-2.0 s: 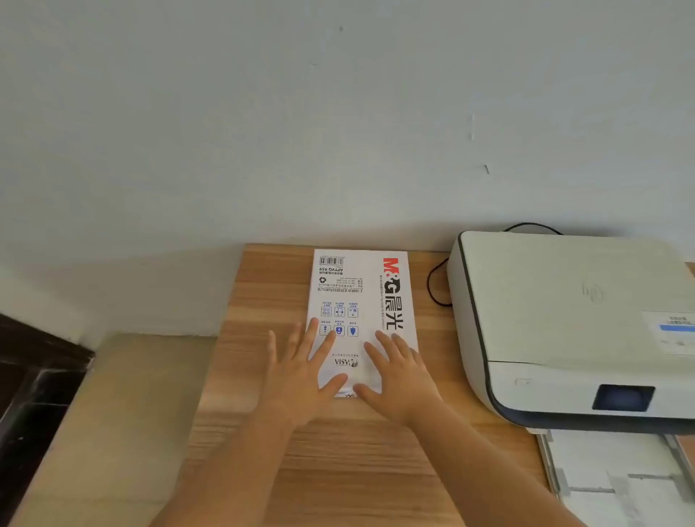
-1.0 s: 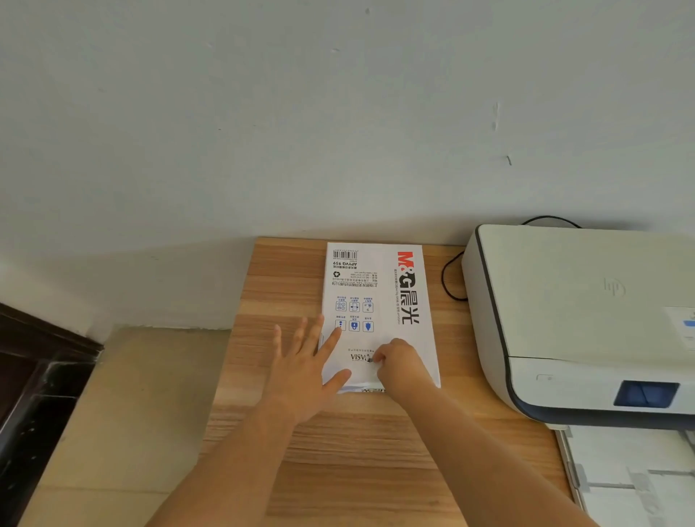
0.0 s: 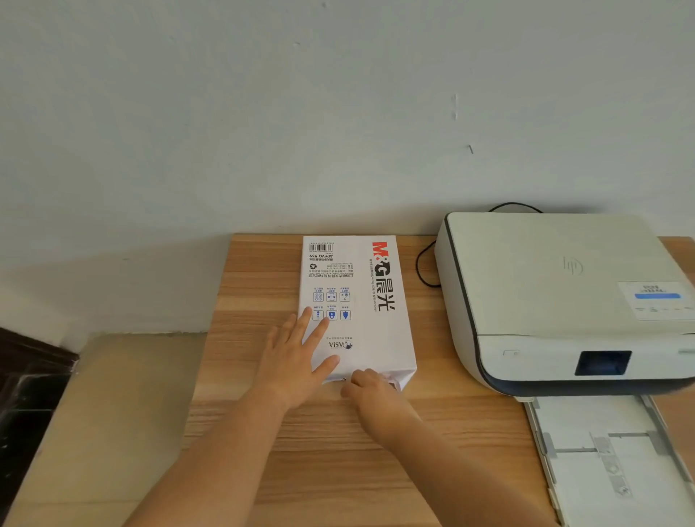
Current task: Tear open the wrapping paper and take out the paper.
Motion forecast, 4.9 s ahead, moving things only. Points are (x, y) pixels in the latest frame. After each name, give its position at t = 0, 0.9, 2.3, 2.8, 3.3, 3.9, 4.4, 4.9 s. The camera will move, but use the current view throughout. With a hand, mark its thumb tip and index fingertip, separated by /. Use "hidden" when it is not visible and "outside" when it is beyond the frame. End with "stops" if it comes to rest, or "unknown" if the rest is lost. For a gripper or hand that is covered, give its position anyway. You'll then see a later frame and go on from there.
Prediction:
left hand: (336, 355)/(326, 314) (350, 365)/(337, 325) (365, 386)/(361, 333) (360, 384)/(365, 344) (368, 372)/(365, 363) (368, 362)/(362, 343) (372, 400)/(361, 376) (354, 379)/(343, 362)
right hand: (370, 401)/(347, 388) (395, 387)/(397, 354) (418, 394)/(426, 351) (420, 392)/(429, 354) (397, 392)/(413, 352) (385, 360)/(388, 344) stops

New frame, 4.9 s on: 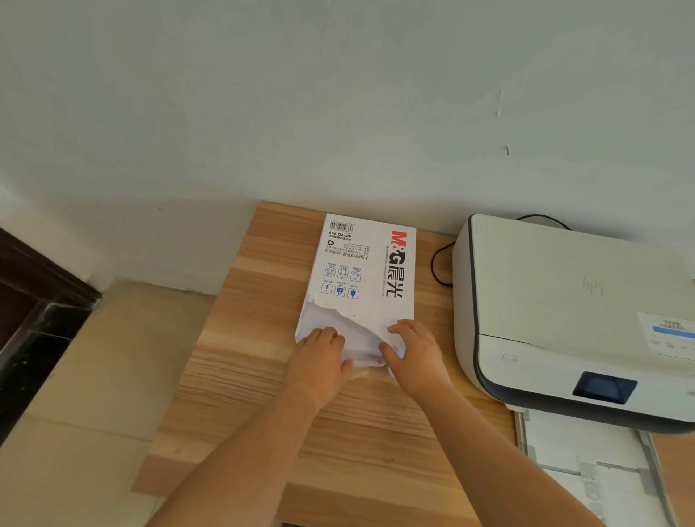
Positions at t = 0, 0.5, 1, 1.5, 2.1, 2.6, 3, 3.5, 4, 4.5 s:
white M&G paper ream package: (362, 288) (363, 288) (363, 288) (360, 291) (359, 296) (359, 298) stops
white paper sheets: (350, 337) (354, 342) (355, 342) (350, 349) (346, 366) (346, 370) (350, 391) (346, 402) (336, 418) (336, 425)
left hand: (350, 353)/(343, 336) (330, 340)/(336, 328) (328, 337)/(336, 330) (304, 379)/(322, 367) (322, 360)/(336, 345) (297, 403)/(314, 387) (292, 434)/(316, 414) (318, 420)/(320, 418) (299, 383)/(295, 355) (289, 403)/(294, 376)
right hand: (384, 343)/(389, 327) (384, 344)/(390, 329) (385, 343)/(391, 328) (379, 351)/(388, 334) (388, 379)/(393, 353) (391, 379)/(396, 353) (398, 382)/(404, 359) (401, 403)/(411, 376) (398, 423)/(398, 406) (403, 432)/(399, 412)

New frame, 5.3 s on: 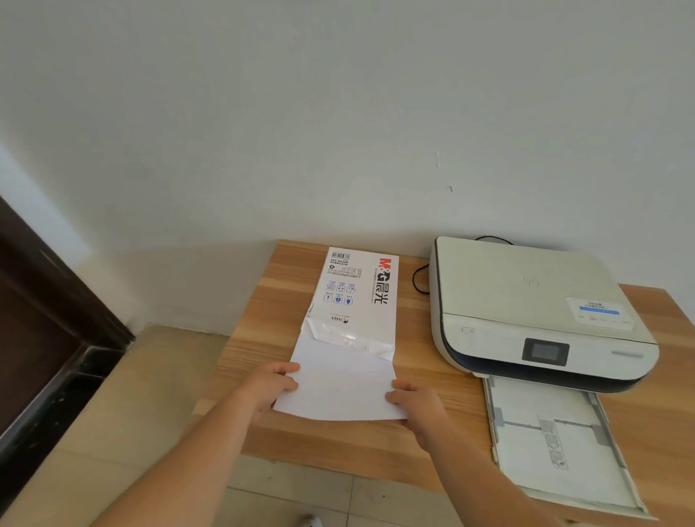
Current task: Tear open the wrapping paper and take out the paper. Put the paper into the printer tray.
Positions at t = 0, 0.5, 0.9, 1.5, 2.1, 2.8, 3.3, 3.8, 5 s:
white paper sheets: (342, 379) (337, 386) (317, 408) (364, 405) (490, 435) (584, 465) (592, 463) (613, 474) (608, 473)
left hand: (293, 387)/(300, 370) (284, 397)/(292, 379) (259, 418)/(268, 396) (295, 435)/(303, 400) (427, 473)/(425, 431) (528, 499)/(522, 458) (535, 488)/(531, 446) (560, 491)/(554, 458) (584, 505)/(557, 477)
right hand: (387, 398)/(389, 387) (389, 414)/(385, 400) (374, 441)/(376, 418) (438, 447)/(436, 422) (576, 476)/(562, 450) (678, 507)/(655, 482) outside/(671, 483) outside/(676, 490) (676, 514)/(667, 505)

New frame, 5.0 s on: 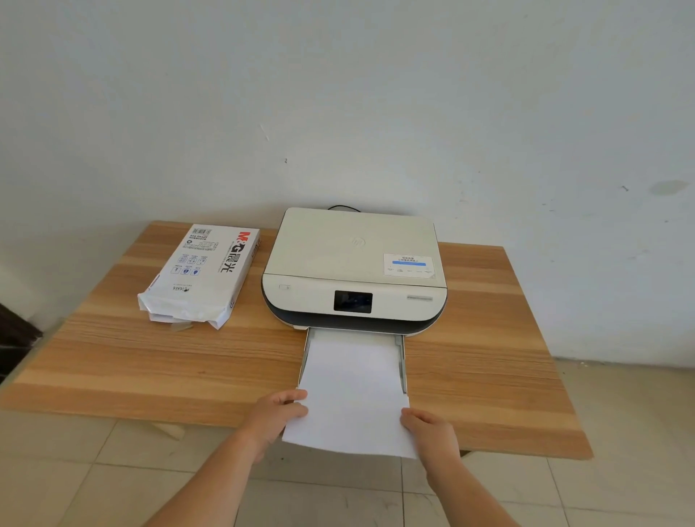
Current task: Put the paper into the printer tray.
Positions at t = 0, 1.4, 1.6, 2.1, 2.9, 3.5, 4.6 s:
white paper sheets: (352, 391) (349, 390) (350, 386) (352, 374) stops
left hand: (309, 415)/(308, 399) (301, 403)/(309, 384) (303, 397)/(311, 380) (304, 376)/(306, 360) (307, 370)/(310, 356) (325, 378)/(326, 356) (329, 410)/(343, 370)
right hand: (403, 418)/(402, 413) (395, 413)/(394, 399) (397, 407)/(396, 392) (395, 383)/(394, 372) (401, 381)/(399, 372) (380, 383)/(379, 367) (369, 414)/(362, 368)

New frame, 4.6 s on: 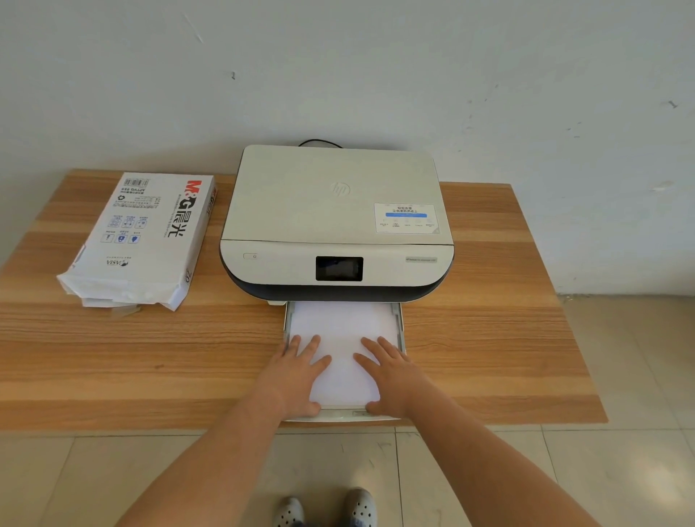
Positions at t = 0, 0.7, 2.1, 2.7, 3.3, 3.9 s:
left hand: (319, 401)/(332, 351) (320, 401)/(332, 351) (330, 386)/(335, 350) (326, 401)/(340, 361) (317, 401)/(337, 359) (317, 400)/(336, 358)
right hand: (366, 401)/(355, 347) (368, 403)/(356, 347) (364, 385)/(361, 347) (362, 404)/(358, 356) stops

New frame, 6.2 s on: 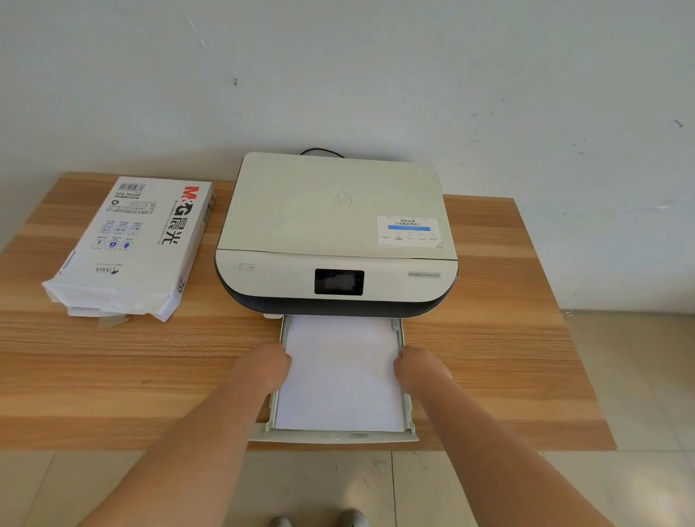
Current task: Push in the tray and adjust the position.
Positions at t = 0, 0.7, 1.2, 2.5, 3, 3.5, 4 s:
white paper sheets: (341, 372) (341, 372) (341, 372) (340, 372) (340, 370) (338, 363) (340, 355)
printer paper tray: (341, 380) (341, 380) (341, 380) (341, 379) (340, 377) (339, 368) (340, 361)
left hand: (283, 350)/(277, 360) (283, 350)/(283, 362) (290, 346)/(282, 353) (314, 454)/(299, 395) (317, 434)/(308, 366) (319, 421)/(309, 353) (323, 404)/(313, 341)
right hand: (419, 374)/(410, 366) (412, 364)/(403, 362) (411, 368)/(406, 363) (353, 449)/(367, 401) (356, 436)/(365, 373) (357, 421)/(366, 357) (358, 404)/(368, 341)

